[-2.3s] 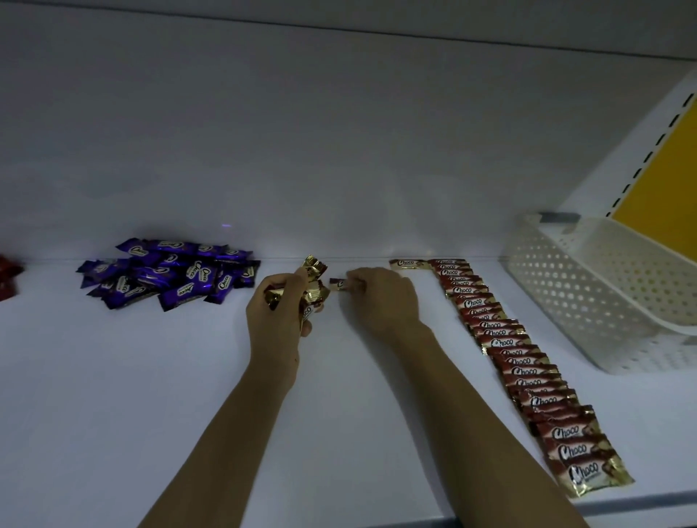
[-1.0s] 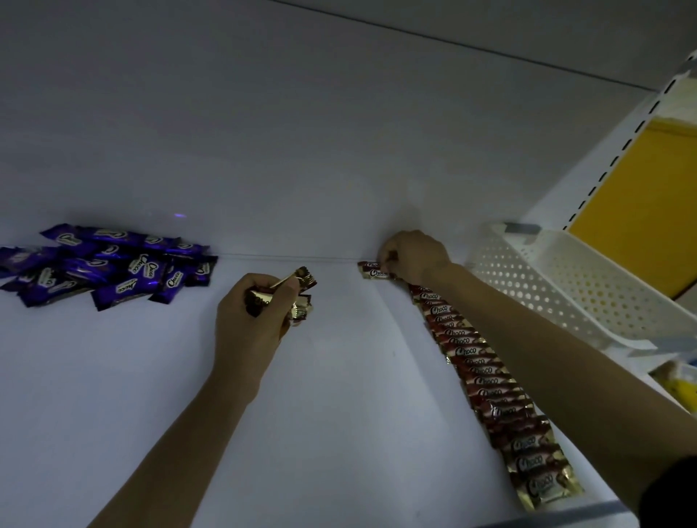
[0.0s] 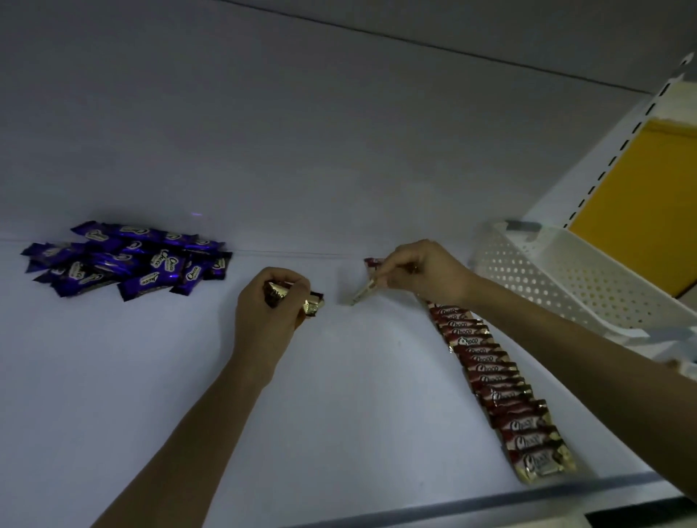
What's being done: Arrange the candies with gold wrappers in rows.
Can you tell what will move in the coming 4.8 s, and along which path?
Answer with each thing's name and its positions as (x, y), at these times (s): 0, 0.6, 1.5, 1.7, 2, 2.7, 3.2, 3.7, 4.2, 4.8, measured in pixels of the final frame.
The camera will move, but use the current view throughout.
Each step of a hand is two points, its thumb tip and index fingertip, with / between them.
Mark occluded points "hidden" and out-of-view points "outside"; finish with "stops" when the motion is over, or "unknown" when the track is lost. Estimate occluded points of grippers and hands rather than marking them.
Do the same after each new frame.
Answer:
bunch of gold-wrapped candies: (294, 297) (298, 301) (295, 306) (299, 307) (302, 306) (307, 310) (293, 302) (300, 309) (304, 315) (309, 315)
gold and red Choco candy: (364, 291) (383, 294) (386, 284) (386, 281) stops
gold and red Choco candy: hidden hidden (319, 311) (333, 277) (368, 318) (385, 284) stops
gold and red Choco candy: hidden hidden hidden hidden hidden hidden (309, 305) (350, 320) (360, 325) (383, 303)
left hand: (305, 285)/(305, 283) (310, 288)/(311, 284) (306, 297)/(307, 272) (311, 295)/(307, 272) (312, 294)/(309, 273) (317, 298)/(317, 278) (292, 280)/(296, 272) (310, 281)/(311, 287) (311, 282)/(312, 284) (319, 284)/(317, 295)
right hand: (381, 283)/(371, 277) (386, 291)/(385, 285) (320, 297)/(316, 304) (353, 279)/(351, 288) (388, 308)/(386, 316) (390, 280)/(391, 275) (309, 300)/(303, 308) (378, 310)/(373, 315) (370, 331)/(368, 323) (394, 300)/(393, 296)

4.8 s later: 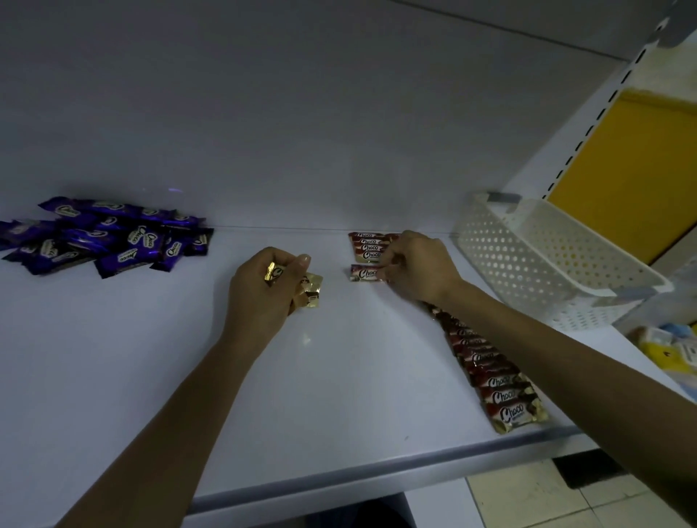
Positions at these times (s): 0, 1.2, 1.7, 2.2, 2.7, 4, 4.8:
bunch of gold-wrapped candies: (294, 284) (292, 290) (295, 292) (293, 288) (295, 273) (297, 261) (296, 259)
gold and red Choco candy: (368, 273) (377, 260) stops
gold and red Choco candy: hidden (349, 300) (375, 270) (383, 266) stops
gold and red Choco candy: hidden hidden hidden (306, 295) (307, 250) (377, 291) (378, 273)
left hand: (303, 253)/(301, 264) (285, 241)/(295, 258) (288, 244)/(296, 265) (288, 243)/(297, 267) (321, 266)/(320, 265) (301, 261)/(314, 260) (299, 259)/(313, 259)
right hand: (378, 271)/(378, 267) (365, 298)/(363, 300) (382, 264)/(382, 256) (308, 284)/(316, 292) (316, 251)/(315, 268) (395, 280)/(390, 288) (381, 266)/(369, 262)

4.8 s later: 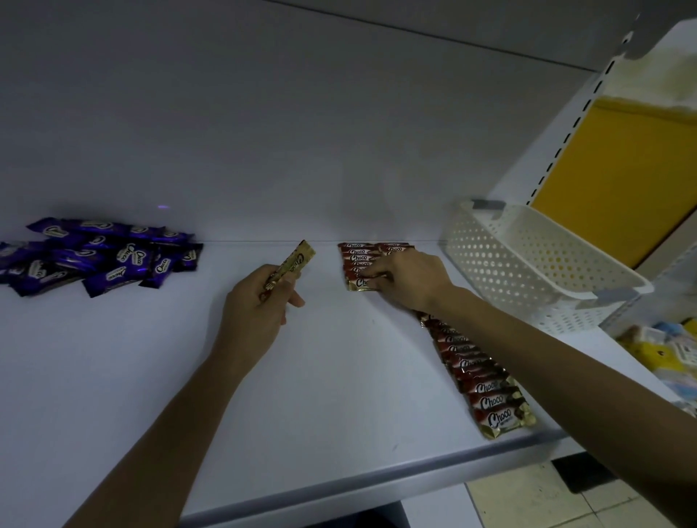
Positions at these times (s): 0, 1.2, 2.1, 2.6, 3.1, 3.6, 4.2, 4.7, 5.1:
gold and red Choco candy: (291, 265) (340, 322) (371, 290) stops
gold and red Choco candy: hidden (267, 294) (298, 283) (328, 296) (342, 325) (366, 300) (372, 305) (377, 298) (377, 298)
left hand: (286, 272)/(300, 272) (291, 274)/(299, 287) (298, 286)/(295, 261) (307, 291)/(310, 273) (284, 285)/(299, 280) (286, 286)/(301, 281) (288, 288)/(303, 283) (286, 287)/(302, 283) (295, 292)/(290, 269)
right hand: (369, 276)/(357, 272) (346, 333)/(346, 335) (382, 281)/(380, 273) (342, 295)/(339, 293) (351, 328)/(351, 319) (381, 309)/(380, 303) (363, 306)/(358, 299) (380, 270)/(377, 268) (366, 256)/(365, 242)

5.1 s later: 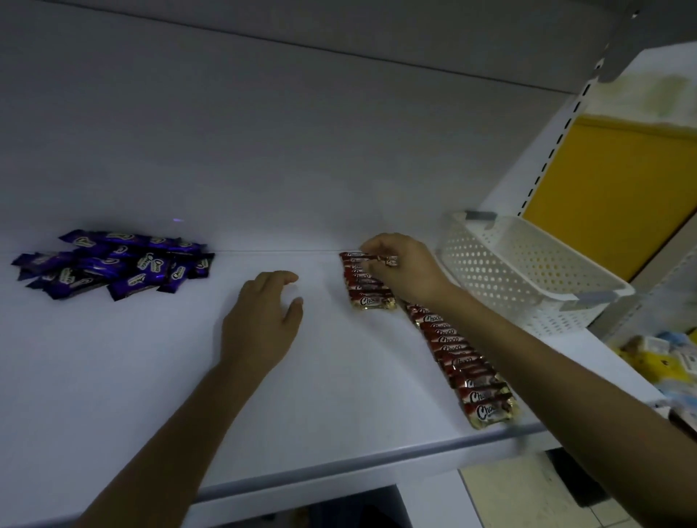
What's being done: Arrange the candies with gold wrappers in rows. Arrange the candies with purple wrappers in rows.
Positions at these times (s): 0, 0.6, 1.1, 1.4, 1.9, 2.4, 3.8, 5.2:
bunch of purple-wrapped candies: (162, 266) (162, 266) (162, 266) (160, 261) (176, 258) (120, 187) (166, 280) (167, 282)
purple Choco candy: hidden hidden hidden hidden hidden hidden (243, 281) (276, 248)
purple Choco candy: hidden hidden hidden hidden hidden hidden (178, 252) (203, 268)
left hand: (298, 296)/(294, 274) (152, 322)/(128, 297) (213, 284)/(193, 235) (214, 279)/(196, 240) (198, 271)/(190, 261) (128, 186)/(123, 181) (165, 247)/(172, 252) (160, 248)/(172, 248)
right hand: (363, 262)/(362, 250) (217, 287)/(222, 266) (224, 285)/(219, 277) (216, 286)/(212, 285) (215, 288)/(208, 289) (205, 288)/(198, 292) (264, 285)/(249, 278) (208, 271)/(219, 272)

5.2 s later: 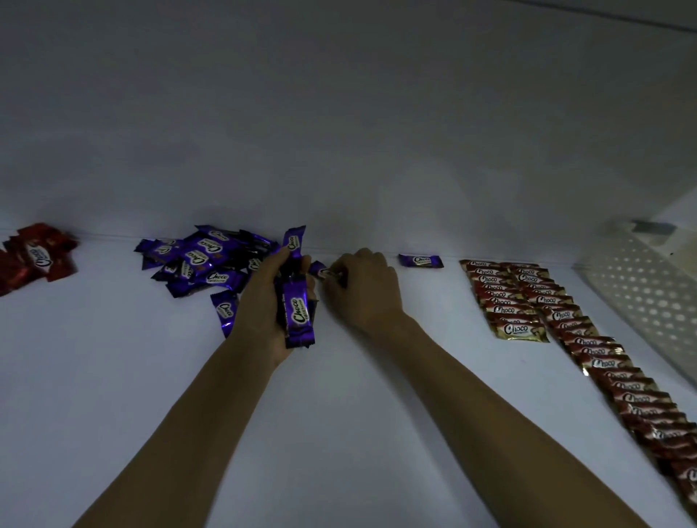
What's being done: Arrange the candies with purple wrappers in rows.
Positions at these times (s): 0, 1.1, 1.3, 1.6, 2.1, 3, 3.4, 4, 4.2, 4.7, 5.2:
bunch of purple-wrapped candies: (295, 290) (301, 292) (296, 288) (297, 290) (301, 291) (309, 291) (309, 292) (327, 297) (319, 300) stops
purple Choco candy: (326, 272) (420, 268) stops
purple Choco candy: (297, 311) (307, 313) (308, 310) (363, 281) (397, 306) (407, 311) (426, 282) (424, 279) stops
purple Choco candy: (293, 243) (298, 246) (292, 247) (292, 248) (303, 249) (314, 249) (314, 250) (366, 268) (396, 269) (384, 310) (417, 296)
left hand: (291, 250)/(303, 250) (295, 251)/(309, 259) (291, 251)/(301, 249) (295, 252)/(299, 254) (303, 253)/(305, 254) (314, 255)/(311, 252) (314, 256)/(312, 251) (356, 280)/(350, 267) (342, 269)/(337, 262) stops
right hand: (326, 274)/(334, 275) (357, 277)/(363, 290) (303, 322)/(323, 316) (368, 290)/(367, 286) (397, 309)/(402, 299) (396, 287)/(403, 276) (424, 276)/(423, 271) (364, 280)/(364, 281) (399, 274)/(399, 274) (378, 302)/(377, 302) (422, 298)/(419, 285)

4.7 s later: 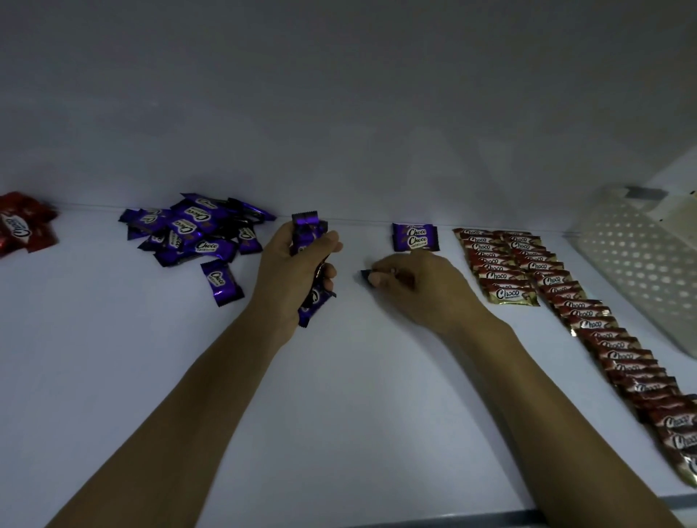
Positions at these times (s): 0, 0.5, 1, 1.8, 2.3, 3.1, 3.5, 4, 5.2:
bunch of purple-wrapped candies: (311, 267) (313, 267) (313, 266) (293, 254) (292, 247) (305, 248) (342, 266) (334, 257) (338, 258)
purple Choco candy: (378, 278) (411, 264) (418, 249) stops
purple Choco candy: hidden hidden hidden (312, 276) (353, 286) (421, 259) hidden hidden (423, 257)
purple Choco candy: hidden hidden hidden hidden hidden hidden (359, 243) (385, 251) (440, 229)
left hand: (333, 235)/(327, 228) (333, 234)/(327, 228) (333, 235)/(328, 228) (302, 223)/(299, 219) (310, 225)/(301, 216) (313, 218)/(319, 210) (364, 254)/(362, 244) (349, 250)/(345, 242) (352, 249)/(351, 246)
right hand: (372, 269)/(371, 270) (416, 265)/(413, 253) (432, 250)/(424, 228) (315, 292)/(323, 268) (367, 293)/(351, 287) (427, 255)/(427, 242) (374, 254)/(366, 256) (409, 248)/(404, 246) (436, 228)/(431, 218)

